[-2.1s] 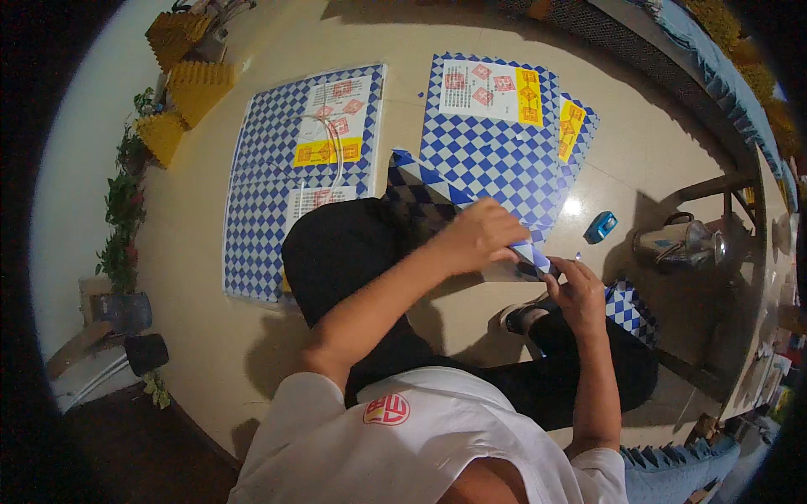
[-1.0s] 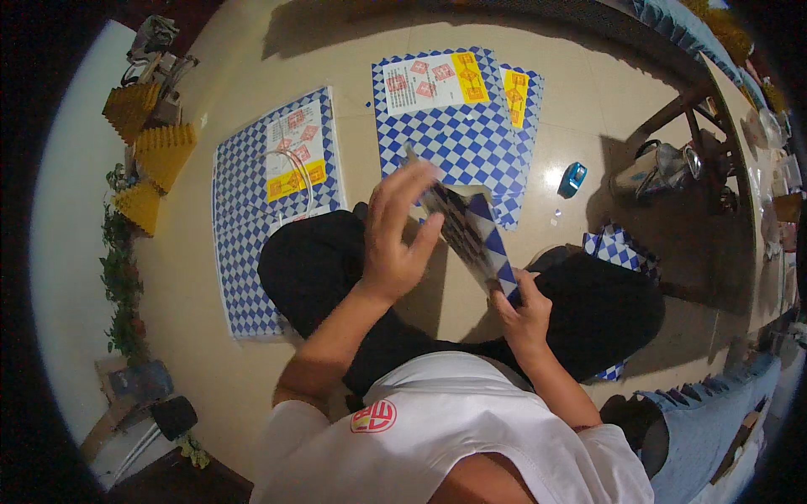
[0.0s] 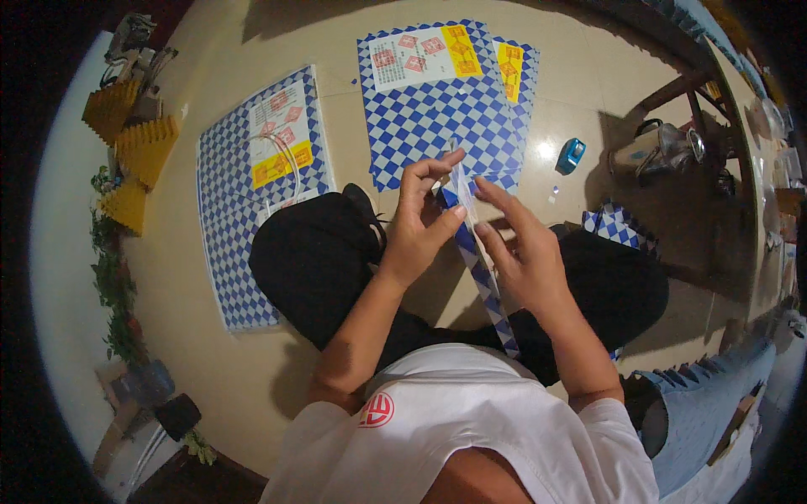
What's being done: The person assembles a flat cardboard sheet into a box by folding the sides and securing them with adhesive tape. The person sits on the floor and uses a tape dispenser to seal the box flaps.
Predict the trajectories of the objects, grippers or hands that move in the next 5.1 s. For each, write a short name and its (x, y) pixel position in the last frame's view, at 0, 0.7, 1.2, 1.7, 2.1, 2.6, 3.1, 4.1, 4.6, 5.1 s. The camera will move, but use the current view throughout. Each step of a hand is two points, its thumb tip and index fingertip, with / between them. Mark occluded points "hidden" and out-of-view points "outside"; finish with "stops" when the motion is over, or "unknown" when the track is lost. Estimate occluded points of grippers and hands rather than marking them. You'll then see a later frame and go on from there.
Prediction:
blue and white checkered cardboard sheet: (477, 252) (490, 258) (488, 255) (498, 250) (487, 243) (491, 242) (488, 245) (477, 256) (466, 254) (464, 251)
left hand: (464, 211)/(447, 164) (470, 211)/(456, 180) (472, 199)/(461, 178) (486, 181)/(483, 182) (458, 149)/(466, 121) (483, 161)/(485, 152) (494, 160)/(489, 152) (499, 165)/(501, 154) (479, 166)/(485, 160) (486, 176)/(492, 168)
right hand: (479, 230)/(481, 186) (480, 196)/(485, 165) (502, 192)/(488, 165) (517, 177)/(507, 156) (525, 177)/(514, 156) (533, 178)/(525, 154) (533, 172)/(529, 157) (528, 184)/(528, 152) (509, 195)/(506, 164) (511, 187)/(513, 166)

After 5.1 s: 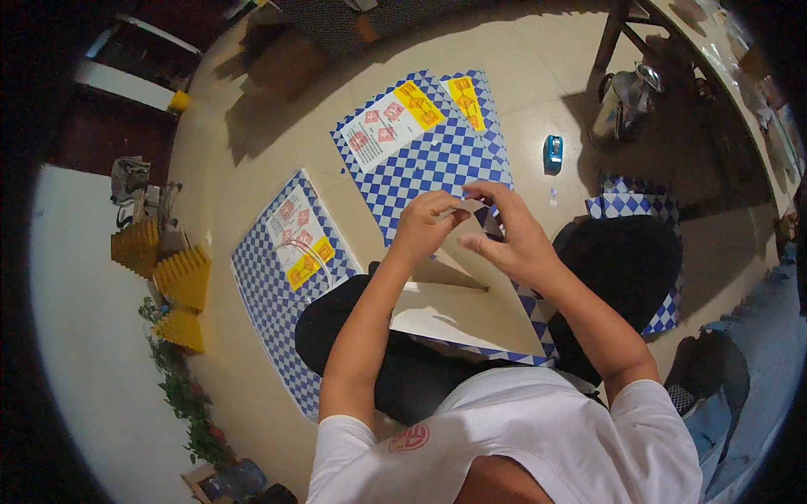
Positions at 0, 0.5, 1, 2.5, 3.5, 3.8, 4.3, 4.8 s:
blue and white checkered cardboard sheet: (464, 290) (430, 285) (452, 219) (490, 260) (506, 256) stops
left hand: (464, 218)/(466, 208) (377, 179)/(404, 189) (397, 176)/(400, 173) (468, 228)/(473, 224) (495, 163)/(495, 162) (487, 165)/(489, 160) (499, 166)/(502, 170) (500, 179)/(505, 185)
right hand: (476, 221)/(471, 203) (476, 256)/(459, 234) (440, 318)/(434, 314) (486, 164)/(481, 165) (500, 139)/(489, 140) (493, 149)/(491, 153) (522, 169)/(501, 157) (521, 160)/(502, 153)

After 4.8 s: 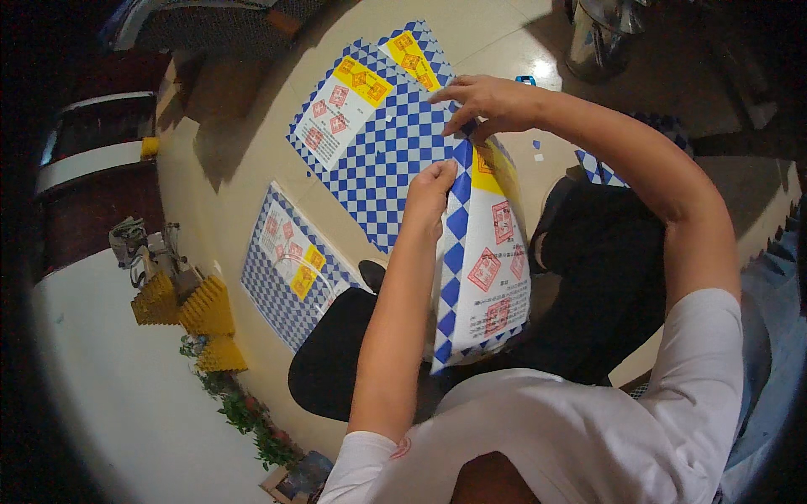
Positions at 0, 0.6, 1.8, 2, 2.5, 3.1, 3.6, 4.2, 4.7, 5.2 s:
blue and white checkered cardboard sheet: (479, 258) (487, 249) (481, 259) (475, 262) (469, 268) (464, 270) (450, 271) (412, 278) (427, 267) (433, 307)
left hand: (452, 161)/(462, 164) (467, 208)/(446, 181) (466, 276)/(459, 270) (457, 324)/(451, 322) (456, 340)/(433, 316) (459, 336)/(449, 320) (433, 318)/(439, 312) (333, 255)/(338, 234) (323, 237)/(348, 224) (336, 262)/(355, 243)
right hand: (473, 130)/(446, 129) (484, 139)/(467, 138) (471, 172)/(469, 168) (470, 172)/(465, 170) (476, 149)/(474, 151) (481, 145)/(475, 151) (469, 191)/(409, 160) (494, 266)/(459, 223) (492, 214)/(459, 192) (480, 257)/(440, 250)

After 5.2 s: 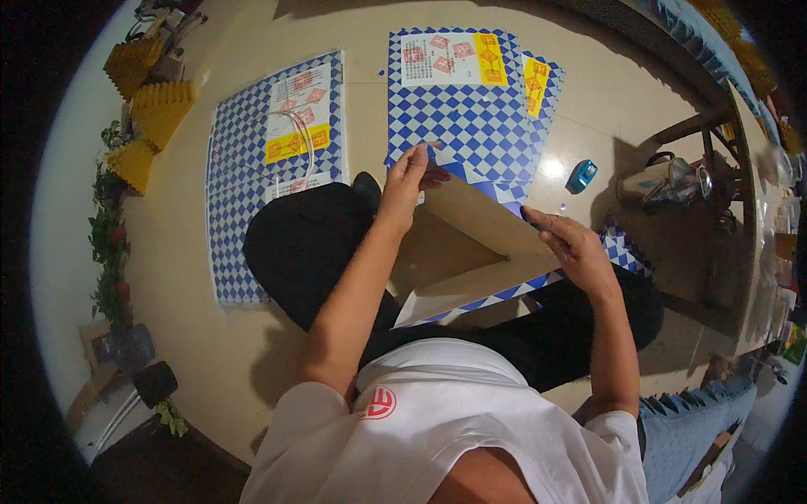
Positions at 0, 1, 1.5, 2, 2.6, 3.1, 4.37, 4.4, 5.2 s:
blue and white checkered cardboard sheet: (473, 246) (465, 251) (455, 226) (455, 217) (488, 224) (497, 219) (516, 219) (517, 218) (515, 212)
left hand: (420, 146)/(439, 148) (427, 162)/(441, 146) (429, 171)/(442, 162) (422, 176)/(443, 175) (423, 172)/(431, 167) (428, 159)/(442, 160) (455, 142)/(461, 131) (456, 144)/(461, 131) (446, 178)/(448, 152)
right hand: (546, 236)/(529, 207) (484, 309)/(474, 253) (480, 246)/(477, 224) (478, 218)/(479, 196) (477, 215)/(472, 180) (519, 229)/(514, 203) (559, 249)/(542, 231) (559, 249)/(542, 231) (564, 276)/(551, 244)

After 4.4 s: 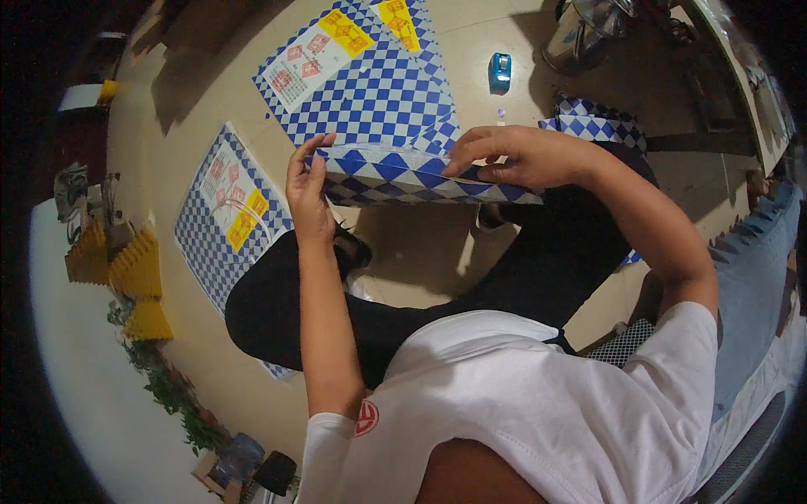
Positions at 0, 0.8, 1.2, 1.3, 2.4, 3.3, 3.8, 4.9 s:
blue and white checkered cardboard sheet: (419, 176) (409, 174) (418, 158) (421, 160) (435, 185) (422, 199) (396, 194) (390, 189)
left hand: (319, 154)/(319, 137) (332, 189)/(320, 165) (368, 185)/(352, 169) (399, 193)/(383, 179) (511, 230)/(513, 199) (508, 214)/(513, 190) (486, 193)/(479, 169) (416, 190)/(411, 159)
right hand: (483, 178)/(447, 175) (504, 203)/(461, 183) (507, 178)/(461, 154) (505, 180)/(461, 155) (498, 166)/(466, 126) (507, 177)/(475, 152) (518, 180)/(499, 162) (495, 160)/(471, 131)

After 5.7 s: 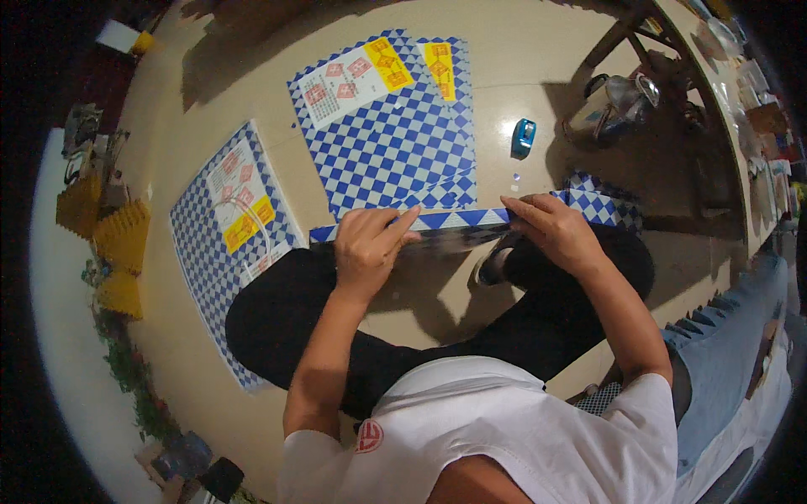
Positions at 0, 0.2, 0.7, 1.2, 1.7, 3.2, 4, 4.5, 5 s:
blue and white checkered cardboard sheet: (422, 227) (422, 218) (427, 203) (431, 196) (434, 194) (411, 203) (413, 217) stops
left hand: (417, 236)/(416, 208) (411, 228)/(411, 200) (406, 221)/(405, 192) (403, 224)/(399, 197) (403, 222)/(396, 196) (415, 209)/(412, 181) (426, 217)/(421, 192) stops
right hand: (520, 227)/(506, 199) (517, 222)/(503, 194) (535, 150)/(535, 151) (526, 150)/(527, 153) (529, 152)/(524, 155) (462, 181)/(461, 172) (452, 191)/(454, 181) (452, 194)/(455, 183) (452, 189)/(460, 178)

